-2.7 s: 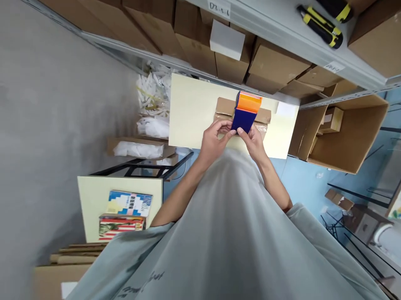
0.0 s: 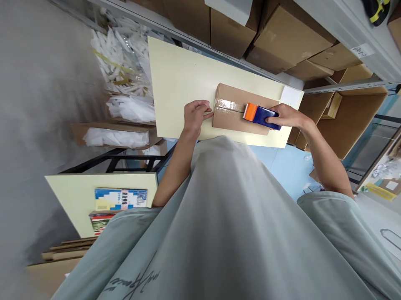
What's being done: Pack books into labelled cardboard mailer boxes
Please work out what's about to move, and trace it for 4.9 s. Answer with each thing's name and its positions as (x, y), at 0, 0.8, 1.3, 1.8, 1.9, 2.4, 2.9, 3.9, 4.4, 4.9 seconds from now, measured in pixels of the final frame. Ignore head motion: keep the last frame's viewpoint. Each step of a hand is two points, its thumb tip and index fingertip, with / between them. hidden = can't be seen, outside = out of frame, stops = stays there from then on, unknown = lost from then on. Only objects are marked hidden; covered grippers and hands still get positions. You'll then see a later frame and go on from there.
brown cardboard mailer box: (243, 109) (241, 111) (255, 117) (252, 116) (251, 115) (225, 115) (228, 116) (245, 123) (245, 123) (235, 116)
orange and blue tape dispenser: (261, 116) (262, 118) (301, 132) (296, 135) (297, 135) (276, 132) (271, 128) outside outside hidden
left hand: (210, 101)/(207, 105) (218, 101)/(213, 101) (229, 107)/(230, 104) (229, 105)/(228, 102) (227, 105)/(226, 102) (199, 98)/(195, 105) (201, 97)/(196, 106) outside (245, 65)/(243, 34) (208, 104)/(199, 99)
right hand: (267, 122)/(273, 122) (261, 123)/(267, 124) (300, 135)/(302, 139) (292, 136)/(297, 138) (290, 138)/(296, 140) (270, 138)/(274, 137) (269, 135)/(269, 133) outside outside (251, 125)/(256, 113)

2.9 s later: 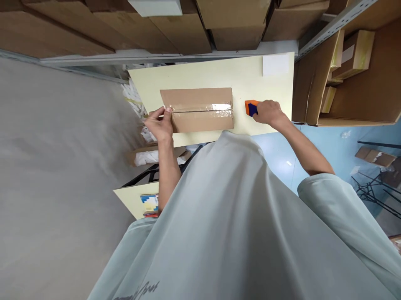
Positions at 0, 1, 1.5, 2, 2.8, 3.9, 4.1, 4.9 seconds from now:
brown cardboard mailer box: (199, 110) (196, 112) (196, 112) (196, 107) (198, 107) (189, 89) (181, 93) (181, 93)
orange and blue tape dispenser: (254, 108) hidden outside hidden hidden hidden hidden hidden
left hand: (167, 100)/(170, 111) outside (168, 44)/(146, 8) (173, 105)/(169, 103) (185, 106)/(173, 102) (173, 118)/(167, 113) (141, 96)/(141, 88) outside
right hand: (254, 117)/(256, 114) outside outside (221, 112)/(229, 96) (226, 102)/(231, 94) (226, 120)/(225, 116) (231, 103)/(233, 94) outside

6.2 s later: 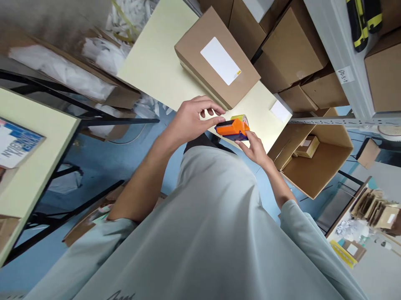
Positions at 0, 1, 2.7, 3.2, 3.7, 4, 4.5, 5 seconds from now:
brown cardboard mailer box: (217, 60) (217, 60) (223, 59) (223, 69) (227, 70) (216, 76) (211, 79) (210, 81)
orange and blue tape dispenser: (233, 127) (246, 136) (239, 129) (255, 139) (259, 107) (233, 113) (215, 121) (258, 105)
left hand: (226, 118)/(224, 116) (207, 116)/(206, 121) (231, 94)/(221, 83) (220, 95)/(206, 79) (220, 98)/(212, 85) (193, 88)/(190, 69) (193, 68)/(179, 49) (195, 66)/(180, 48)
right hand: (235, 142)/(238, 140) (247, 145)/(252, 145) (237, 138)/(237, 136) (253, 145)/(253, 144) (264, 116)/(260, 112) (239, 120)/(234, 116) (222, 129)/(216, 123) (262, 114)/(257, 112)

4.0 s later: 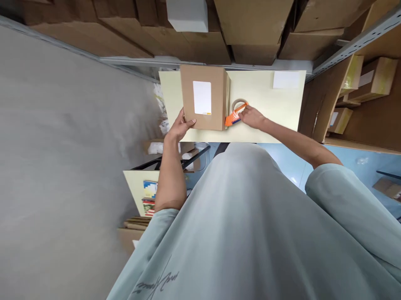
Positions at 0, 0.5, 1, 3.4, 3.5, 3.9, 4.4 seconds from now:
brown cardboard mailer box: (205, 97) (205, 102) (206, 103) (196, 113) (194, 112) (186, 121) (186, 121)
orange and blue tape dispenser: (237, 114) (227, 131) (256, 89) (247, 93) (241, 85) outside outside
left hand: (197, 121)/(191, 106) (189, 107)/(176, 100) (190, 103)/(177, 98) (229, 126)/(229, 116) (229, 126)/(229, 117) (175, 22)/outside (191, 64)/(188, 27)
right hand: (245, 116)/(241, 115) (236, 133)/(230, 130) (265, 94)/(261, 94) (238, 101)/(241, 100) (234, 92)/(239, 93) outside outside

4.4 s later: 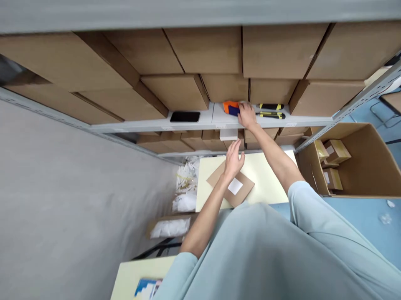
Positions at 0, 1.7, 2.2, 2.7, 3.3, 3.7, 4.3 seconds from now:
brown cardboard mailer box: (232, 184) (231, 181) (235, 169) (237, 178) (240, 170) (247, 166) (249, 165)
left hand: (241, 154)/(241, 142) (222, 160)/(222, 169) unknown
right hand: (239, 114)/(239, 105) (257, 177)/(247, 185) (257, 166)/(258, 168) unknown

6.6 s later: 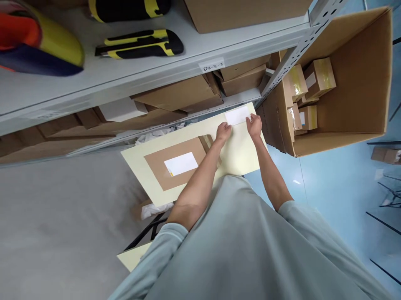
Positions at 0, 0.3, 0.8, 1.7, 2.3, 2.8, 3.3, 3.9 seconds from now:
white label with yellow corner mark: (237, 115) (238, 115) (237, 115) (217, 131) (197, 147) (140, 205) (81, 262) outside
right hand: (246, 115)/(248, 114) (248, 118)/(247, 116) (235, 118)/(230, 118) (230, 125)/(225, 112) (233, 122)/(229, 110) (168, 211)/(178, 199) (141, 226)/(165, 215) (108, 249)/(144, 230)

